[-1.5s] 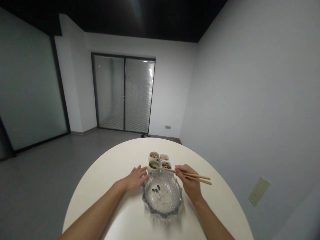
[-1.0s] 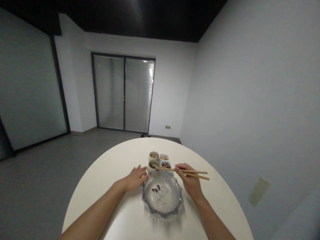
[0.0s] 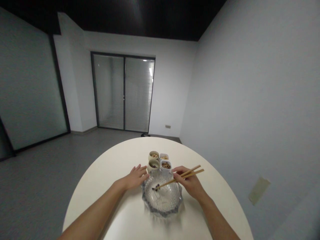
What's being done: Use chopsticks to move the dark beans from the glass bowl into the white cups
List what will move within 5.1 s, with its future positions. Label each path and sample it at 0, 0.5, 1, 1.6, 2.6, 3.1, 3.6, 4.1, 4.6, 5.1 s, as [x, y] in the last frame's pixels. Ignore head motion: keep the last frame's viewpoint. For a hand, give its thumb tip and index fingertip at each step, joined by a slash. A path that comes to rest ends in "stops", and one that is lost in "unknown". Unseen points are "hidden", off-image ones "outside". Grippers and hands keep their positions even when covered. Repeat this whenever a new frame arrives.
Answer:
dark bean: [153, 189] [153, 189] [153, 189] [153, 189] [153, 189] [153, 190] [154, 187] [154, 181] hidden hidden
right hand: [174, 173]/[172, 172] [173, 176]/[171, 175] [173, 172]/[171, 170] [171, 176]/[169, 176] [175, 169]/[174, 165] [170, 177]/[168, 172] [171, 175]/[169, 171] [173, 173]/[171, 171] [173, 170]/[171, 168] [175, 172]/[174, 172]

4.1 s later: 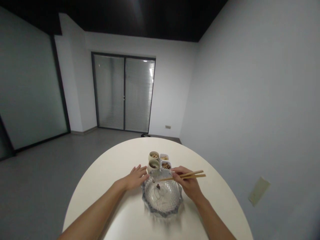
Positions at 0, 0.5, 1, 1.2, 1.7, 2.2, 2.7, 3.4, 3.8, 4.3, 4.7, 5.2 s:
dark bean: [158, 187] [158, 187] [158, 187] [158, 185] [156, 183] [156, 182] [156, 182] [156, 182] [156, 181] [156, 171] hidden hidden

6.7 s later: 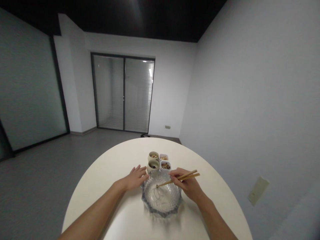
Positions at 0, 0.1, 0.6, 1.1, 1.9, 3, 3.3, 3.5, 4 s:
pair of wooden chopsticks: [178, 179] [179, 178] [177, 178] [178, 179] [178, 176] [170, 186] [170, 194] [171, 198] [170, 200]
right hand: [172, 177]/[169, 176] [173, 177]/[170, 176] [171, 176]/[170, 173] [171, 177]/[168, 177] [170, 174]/[167, 172] [163, 182]/[161, 182] [163, 194]/[162, 186] [164, 213]/[162, 188] [170, 235]/[164, 186]

